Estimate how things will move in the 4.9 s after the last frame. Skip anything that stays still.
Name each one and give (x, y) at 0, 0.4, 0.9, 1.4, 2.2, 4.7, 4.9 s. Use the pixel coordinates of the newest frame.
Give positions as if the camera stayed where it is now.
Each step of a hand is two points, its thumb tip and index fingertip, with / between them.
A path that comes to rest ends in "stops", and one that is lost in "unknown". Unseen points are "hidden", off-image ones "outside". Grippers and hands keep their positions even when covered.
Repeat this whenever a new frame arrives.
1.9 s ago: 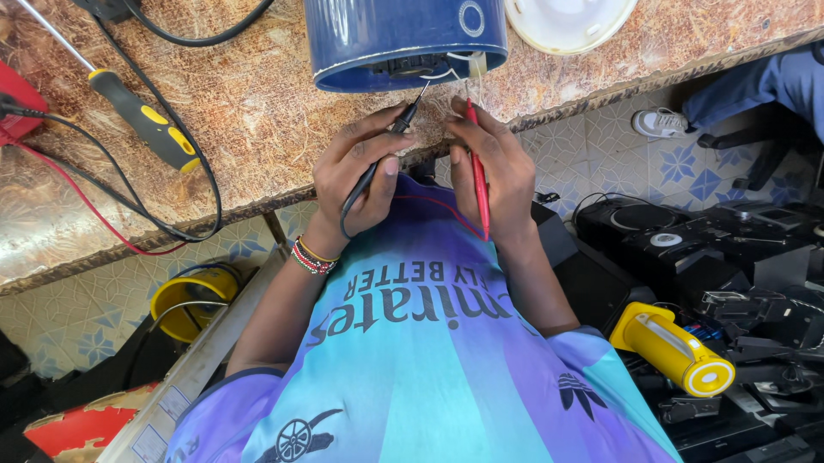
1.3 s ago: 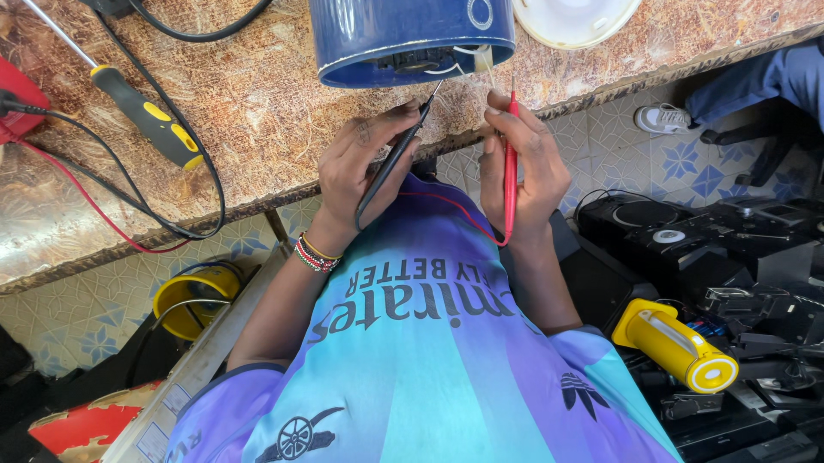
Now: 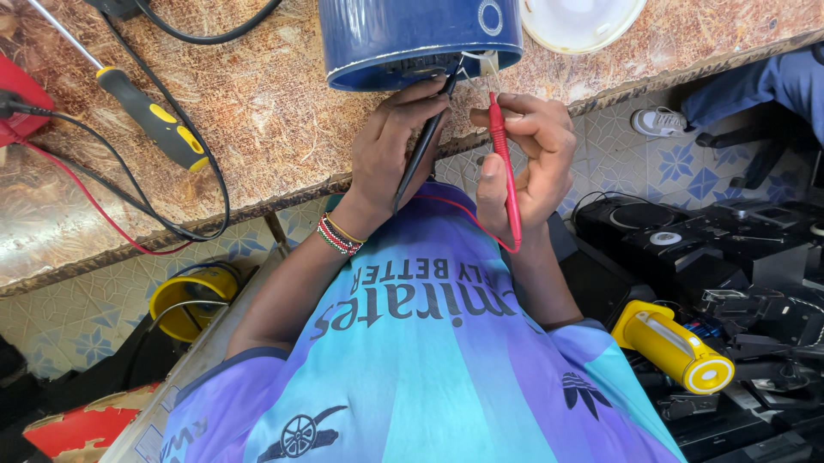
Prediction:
red multimeter probe: (503, 161) (493, 150) (475, 143) (498, 135) (490, 106) hidden outside
right hand: (493, 157)/(510, 128) (483, 142)/(496, 131) (461, 140)/(464, 106) (488, 135)/(478, 102) (465, 99)/(458, 71) unknown

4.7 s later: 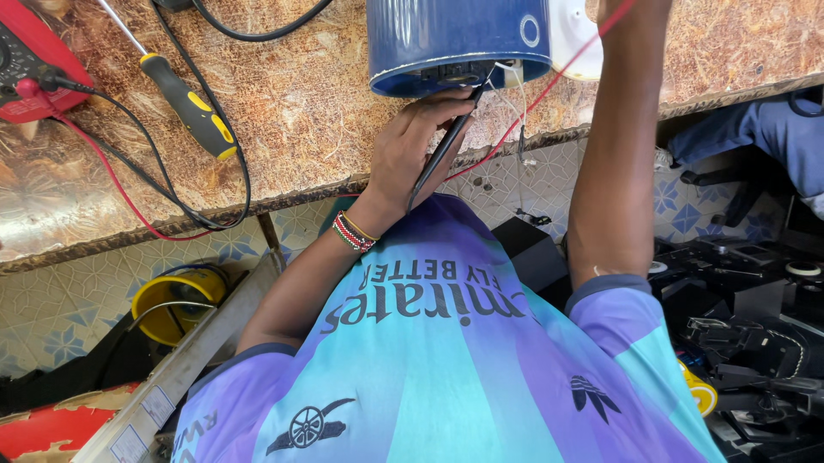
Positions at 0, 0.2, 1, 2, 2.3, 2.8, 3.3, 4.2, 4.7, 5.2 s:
black multimeter probe: (448, 139) (447, 137) (446, 136) (445, 138) (444, 138) (444, 137) (443, 136) (425, 151) stops
red multimeter probe: hidden (710, 16) (551, 142) (530, 111) (534, 114) (535, 114) (546, 132) (518, 159) (503, 153) (543, 161)
left hand: (469, 117)/(471, 101) (469, 123)/(466, 106) (465, 120)/(466, 104) (463, 122)/(465, 104) (463, 120)/(465, 106) (462, 121)/(465, 104) (466, 120)/(465, 102) (443, 134)/(443, 130) stops

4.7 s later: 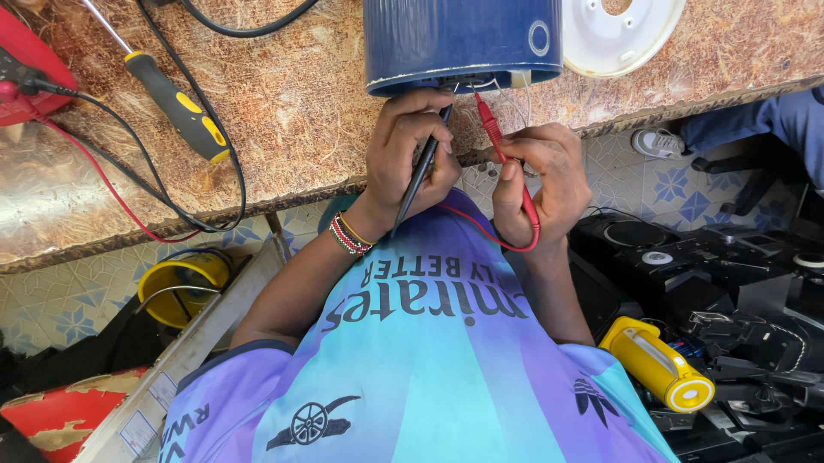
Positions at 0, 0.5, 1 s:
black multimeter probe: (425, 157) (429, 156) (442, 152)
red multimeter probe: (507, 159) (550, 170) (500, 174)
left hand: (445, 136)/(444, 135) (446, 136)/(445, 133) (463, 134)/(455, 131)
right hand: (507, 165)/(501, 147) (555, 192)/(551, 165) (493, 192)/(493, 161)

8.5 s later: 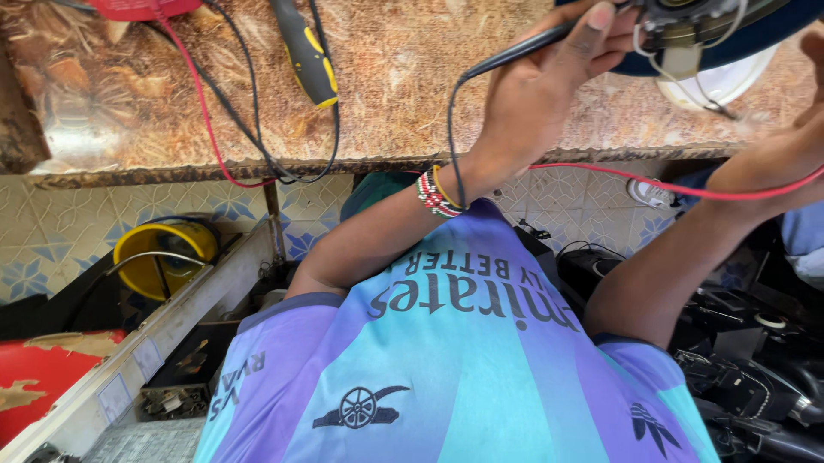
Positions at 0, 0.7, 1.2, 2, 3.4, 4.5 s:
blue electric kettle: (689, 26) (689, 26) (689, 26) (689, 26) (742, 37) (769, 92)
black multimeter probe: (541, 41) (538, 33) (542, 33) (543, 33) (618, 108) (696, 175)
red multimeter probe: hidden (679, 125) (679, 118) (688, 115) outside hidden
left hand: (602, 19)/(627, 3) (602, 11)/outside (605, 9)/outside (606, 9)/outside (691, 92)/(704, 61) (747, 155)/(783, 103)

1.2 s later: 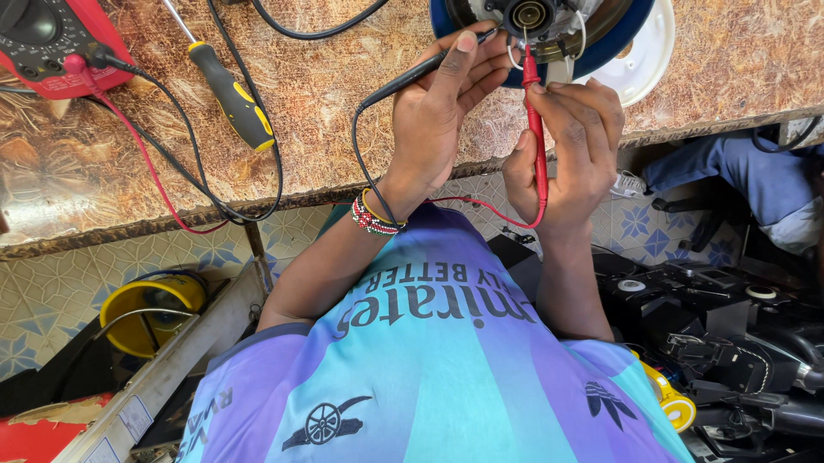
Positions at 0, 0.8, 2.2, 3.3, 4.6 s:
blue electric kettle: (541, 31) (541, 31) (597, 48) (641, 89) (629, 93)
black multimeter probe: (425, 67) (426, 67) (495, 123) (580, 171) (559, 147)
red multimeter probe: (536, 126) (543, 123) (709, 72) hidden hidden
left hand: (467, 42)/(489, 29) (469, 42)/(489, 28) (542, 103)/(556, 75) (617, 147)/(632, 101) (602, 127)/(600, 82)
right hand: (529, 132)/(535, 92) (536, 129)/(539, 89) (712, 13)/(695, 7) (745, 81)/(754, 39) (731, 95)/(762, 58)

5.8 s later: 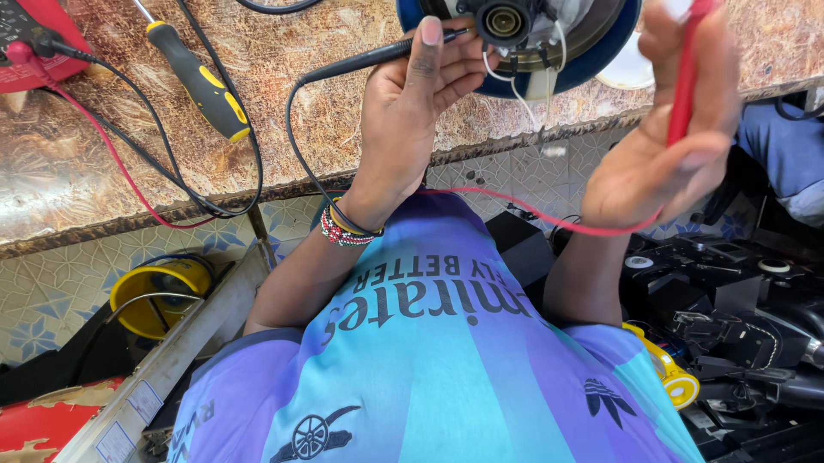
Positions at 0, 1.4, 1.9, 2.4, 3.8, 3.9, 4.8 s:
blue electric kettle: (521, 36) (521, 36) (521, 36) (521, 36) (613, 42) (618, 42) (644, 23)
black multimeter probe: (380, 55) (381, 50) (377, 53) (376, 51) (392, 101) (301, 79) (387, 79)
red multimeter probe: (685, 75) (572, 127) (567, 127) (565, 126) (772, 54) (788, 49) outside
left hand: (430, 32)/(477, 33) (435, 28)/(480, 36) (438, 28)/(475, 21) (430, 29)/(476, 37) (465, 82)/(515, 47) (363, 38)/(449, 27) (435, 45)/(441, 52)
right hand: (713, 149)/(723, 36) (549, 113)/(545, 74) (544, 108)/(538, 76) (543, 105)/(543, 78) unknown

